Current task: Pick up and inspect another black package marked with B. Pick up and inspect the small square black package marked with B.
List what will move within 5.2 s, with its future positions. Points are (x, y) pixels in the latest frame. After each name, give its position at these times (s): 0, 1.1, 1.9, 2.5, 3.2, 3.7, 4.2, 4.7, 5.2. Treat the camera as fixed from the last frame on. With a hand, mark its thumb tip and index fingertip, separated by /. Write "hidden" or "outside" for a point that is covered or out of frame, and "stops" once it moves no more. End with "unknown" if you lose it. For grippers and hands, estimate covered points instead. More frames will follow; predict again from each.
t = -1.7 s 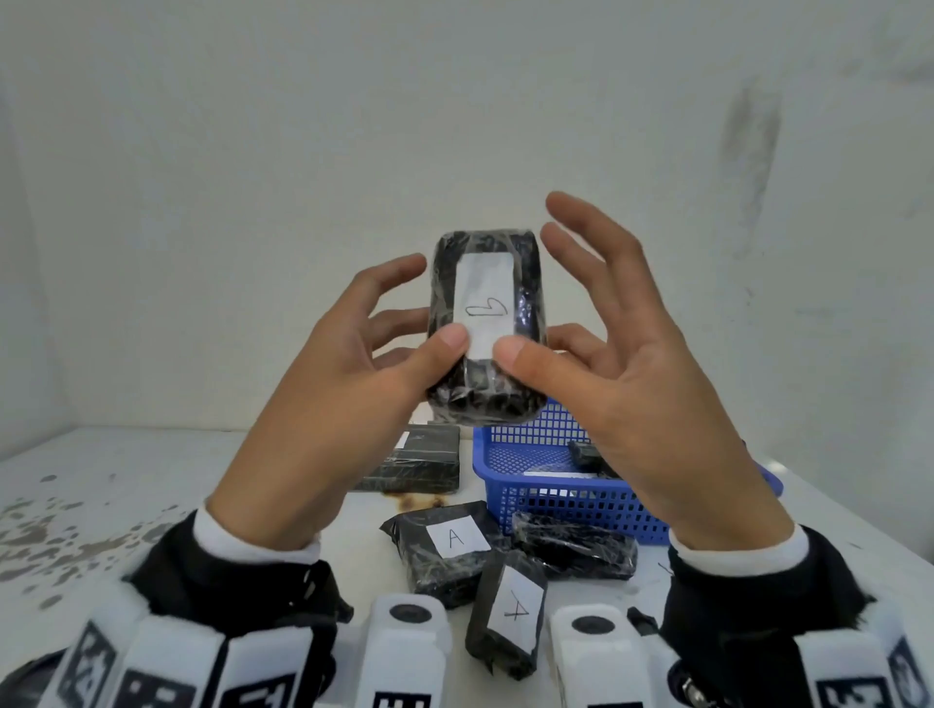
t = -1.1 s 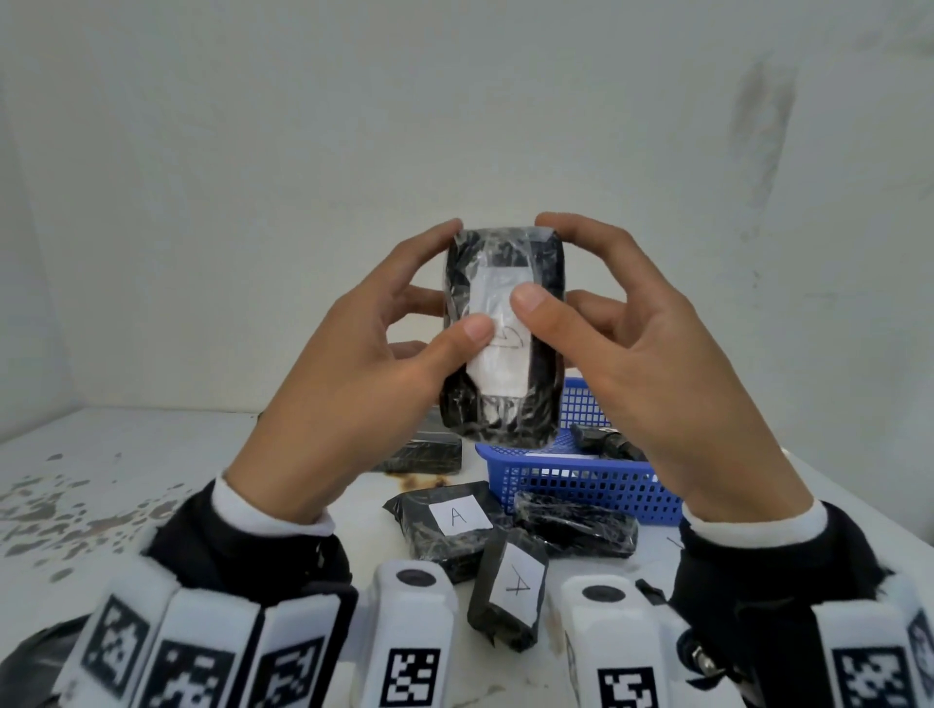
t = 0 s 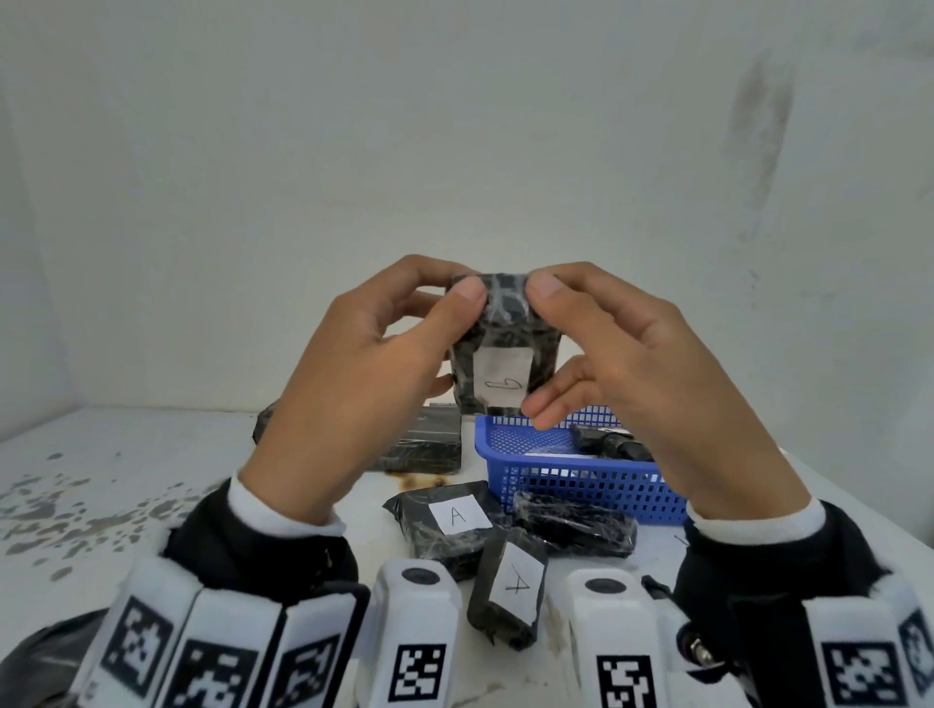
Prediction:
oblong black package marked B: (505, 345) (301, 347) (232, 435) (227, 449) stops
square black package marked B: (44, 663) (44, 663) (44, 663) (44, 663) (190, 574) (449, 355) (509, 318) (514, 329) (511, 340)
left hand: (484, 289)/(496, 296) (300, 399)/(290, 344) (231, 464)/(234, 427) (198, 446)/(181, 459) (159, 437)/(213, 441) (442, 359)/(428, 306) (519, 355)/(485, 225) (497, 333)/(496, 271) (510, 309)/(488, 284)
right hand: (529, 283)/(502, 305) (375, 364)/(372, 383) (285, 539)/(335, 486) (287, 526)/(289, 515) (192, 564)/(218, 563) (471, 388)/(476, 316) (541, 363)/(543, 251) (545, 323)/(540, 262) (551, 292)/(537, 271)

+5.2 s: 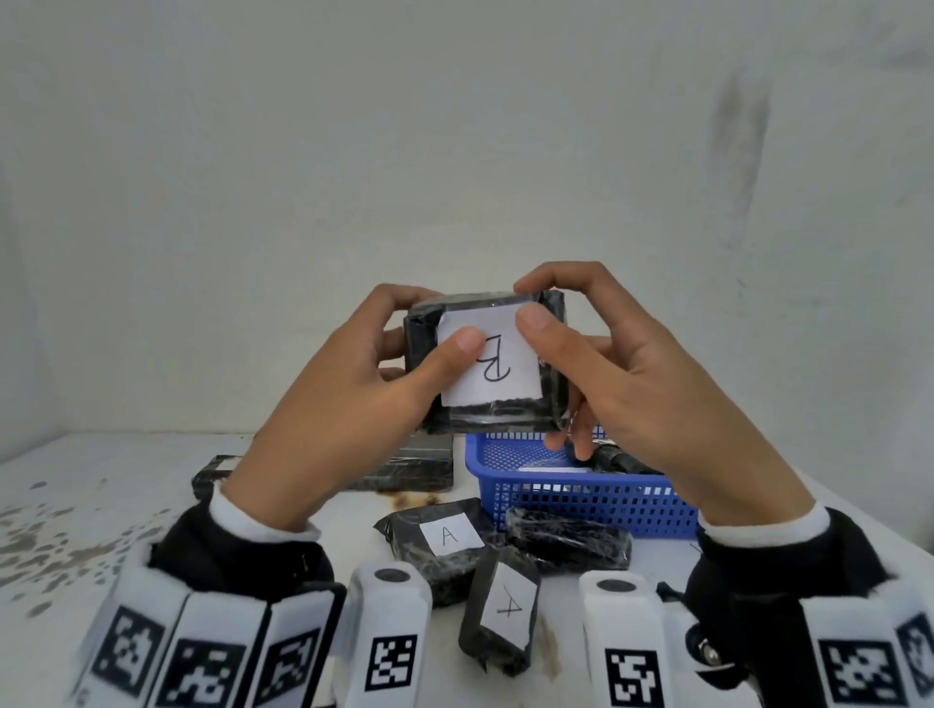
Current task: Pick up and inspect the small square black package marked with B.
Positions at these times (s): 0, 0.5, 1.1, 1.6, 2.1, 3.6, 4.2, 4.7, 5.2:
square black package marked B: (486, 361) (491, 324) (484, 347) (478, 324) (490, 331) (483, 360) (474, 363) (488, 333) (476, 337)
left hand: (483, 330)/(465, 302) (470, 325)/(473, 299) (503, 338)/(469, 304) (455, 345)/(441, 266) (477, 353)/(457, 277) (464, 309)/(449, 326) (450, 287)/(458, 291) (450, 335)/(449, 287) (452, 321)/(465, 305)
right hand: (524, 311)/(512, 289) (511, 321)/(506, 292) (513, 362)/(491, 307) (523, 327)/(534, 244) (481, 360)/(515, 263) (507, 323)/(509, 300) (515, 310)/(510, 312) (525, 308)/(503, 282) (504, 338)/(498, 273)

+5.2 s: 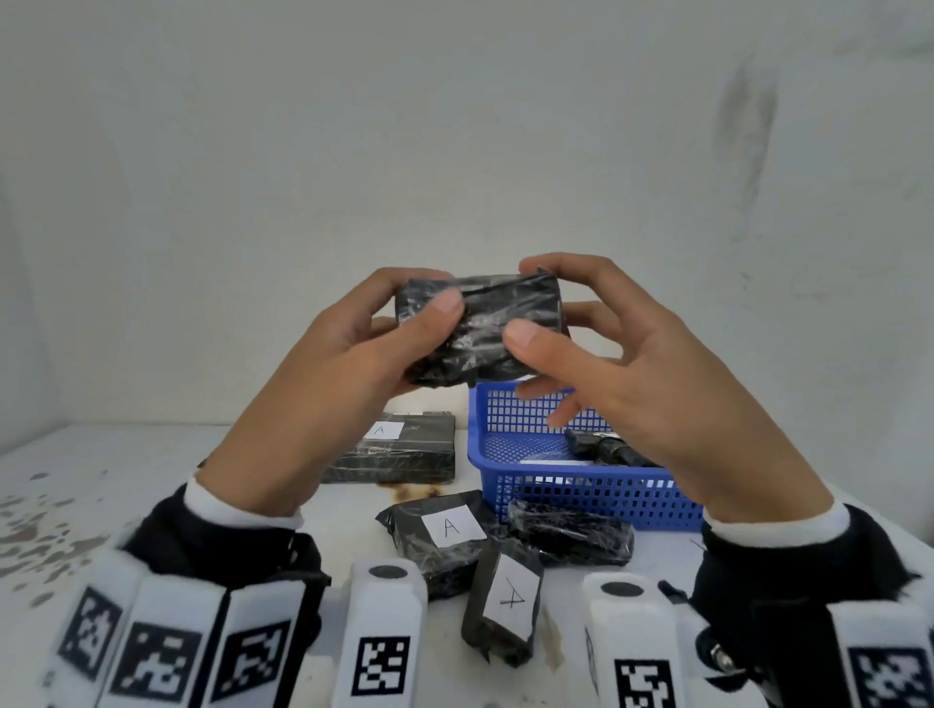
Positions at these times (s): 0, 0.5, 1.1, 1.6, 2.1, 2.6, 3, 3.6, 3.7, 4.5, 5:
square black package marked B: (480, 328) (482, 337) (477, 326) (497, 321) (494, 324) (491, 307) (496, 314) (486, 314) (483, 311) (480, 327) (481, 354)
left hand: (458, 310)/(471, 295) (467, 303)/(469, 263) (465, 315)/(455, 243) (499, 308)/(436, 269) (497, 327)/(471, 227) (472, 302)/(487, 274) (471, 256)/(484, 282) (487, 299)/(452, 270) (464, 299)/(450, 269) (467, 300)/(453, 247) (489, 309)/(458, 274)
right hand: (513, 326)/(505, 261) (531, 313)/(509, 279) (498, 341)/(506, 253) (522, 307)/(538, 289) (502, 297)/(504, 268) (504, 327)/(512, 269) (499, 303)/(516, 281) (524, 326)/(541, 214) (526, 324)/(534, 213) (512, 326)/(510, 238) (503, 328)/(514, 280)

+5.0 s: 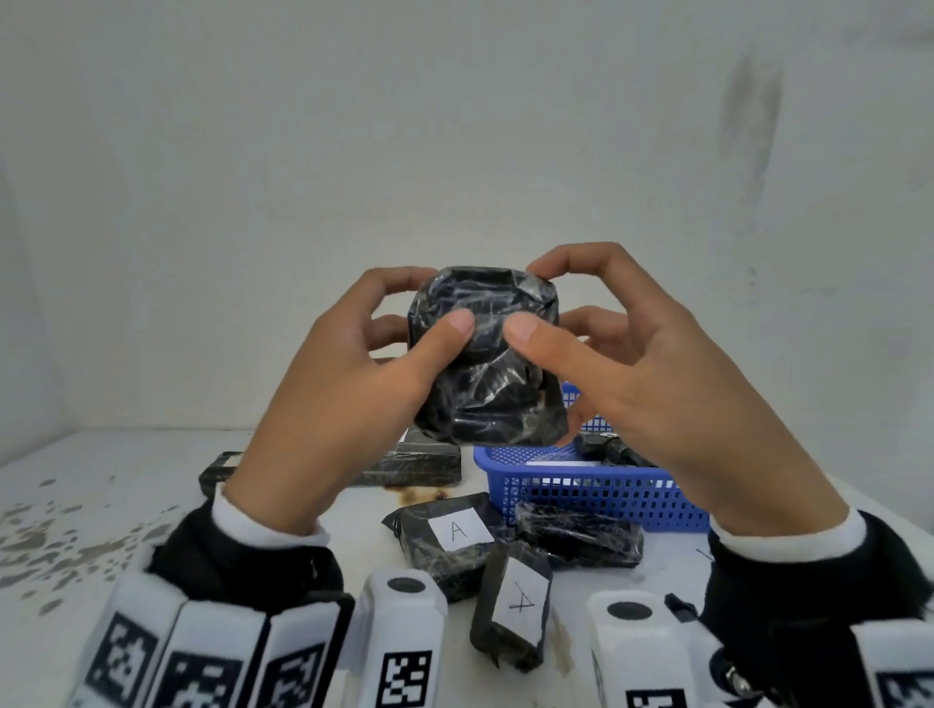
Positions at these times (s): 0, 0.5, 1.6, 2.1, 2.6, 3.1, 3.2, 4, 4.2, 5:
square black package marked B: (486, 355) (500, 316) (496, 338) (500, 320) (490, 345) (494, 343) (491, 339) (486, 344) (486, 350) (485, 341)
left hand: (494, 308)/(462, 274) (492, 306)/(494, 310) (479, 308)/(458, 265) (478, 325)/(470, 267) (473, 304)/(473, 278) (491, 341)/(452, 306) (472, 314)/(465, 308) (466, 312)/(474, 288) (438, 271)/(474, 299) (470, 287)/(474, 320)
right hand: (509, 328)/(519, 279) (524, 290)/(563, 208) (506, 321)/(524, 323) (503, 318)/(536, 227) (505, 344)/(520, 276) (524, 319)/(532, 261) (514, 327)/(520, 221) (512, 328)/(524, 280) (519, 315)/(528, 287) (521, 328)/(511, 299)

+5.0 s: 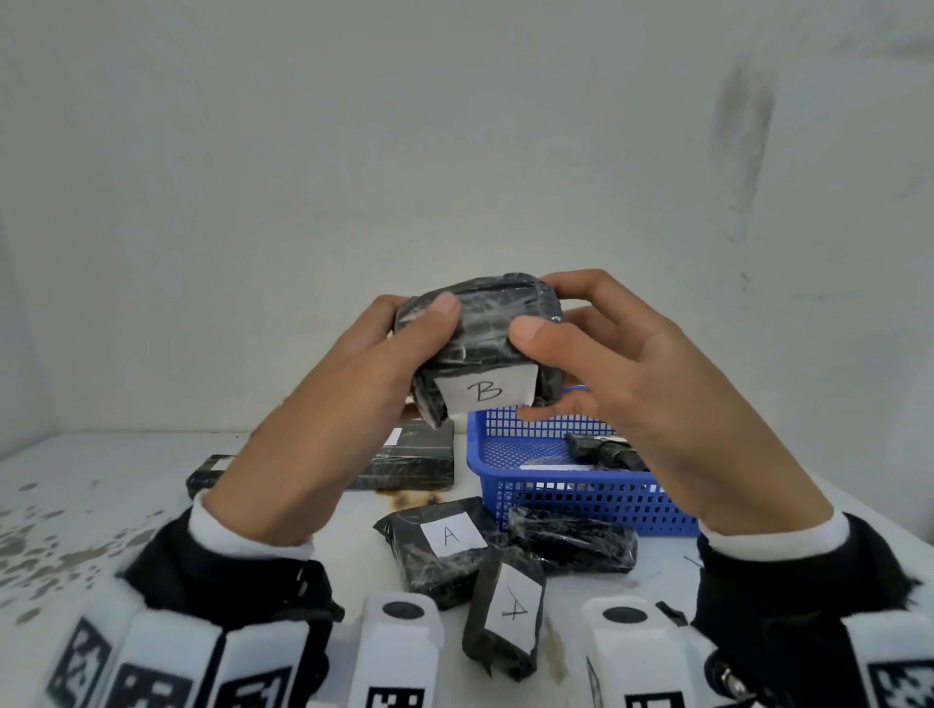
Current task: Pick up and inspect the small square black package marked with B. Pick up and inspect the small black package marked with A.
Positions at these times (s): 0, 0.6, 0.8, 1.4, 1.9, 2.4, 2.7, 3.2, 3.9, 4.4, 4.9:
square black package marked B: (480, 346) (506, 338) (518, 340) (554, 410) (551, 440) (552, 451) stops
small black package marked A: (504, 613) (504, 613) (504, 613) (504, 613) (504, 613) (504, 613) (504, 613) (499, 578) (520, 319) (509, 313) (502, 334)
left hand: (465, 289)/(469, 323) (491, 356)/(451, 260) (490, 342)/(469, 290) (479, 413)/(458, 398) (489, 435)/(476, 401) (492, 439)/(460, 394) (427, 428)/(426, 449) (446, 492)/(446, 496) (513, 360)/(498, 277) (507, 357)/(496, 286) (491, 314)/(493, 298)
right hand: (516, 332)/(506, 302) (557, 283)/(542, 251) (545, 353)/(543, 277) (566, 415)/(562, 395) (568, 445)/(560, 429) (565, 432)/(554, 409) (542, 439)/(539, 438) (521, 607)/(475, 544) (555, 360)/(529, 265) (538, 345)/(513, 262) (539, 334)/(506, 285)

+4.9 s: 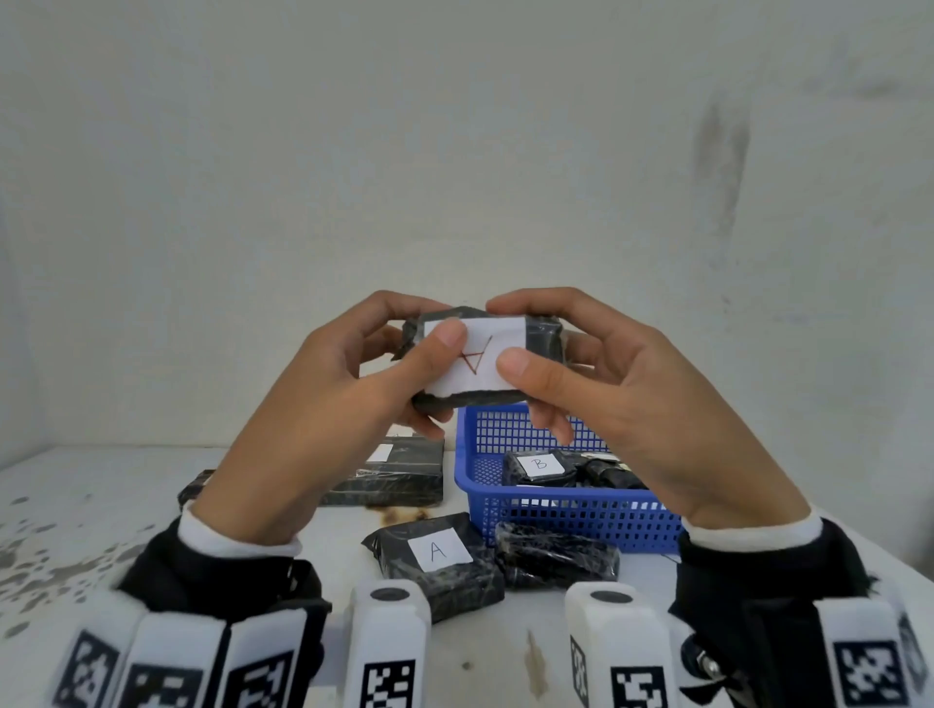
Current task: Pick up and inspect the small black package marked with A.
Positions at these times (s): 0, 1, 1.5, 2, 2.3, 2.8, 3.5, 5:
small black package marked A: (483, 358) (489, 345) (490, 349) (489, 340) (490, 352) (502, 351) (503, 362) (500, 370)
left hand: (465, 343)/(472, 325) (461, 325)/(470, 326) (479, 319)/(477, 346) (475, 354)/(461, 308) (474, 342)/(475, 302) (451, 320)/(482, 316) (481, 333)/(486, 319) (493, 332)/(482, 326)
right hand: (510, 361)/(483, 315) (524, 338)/(493, 320) (525, 329)/(497, 342) (516, 350)/(507, 276) (493, 373)/(492, 308) (526, 328)/(502, 306) (531, 320)/(498, 322) (519, 358)/(518, 349)

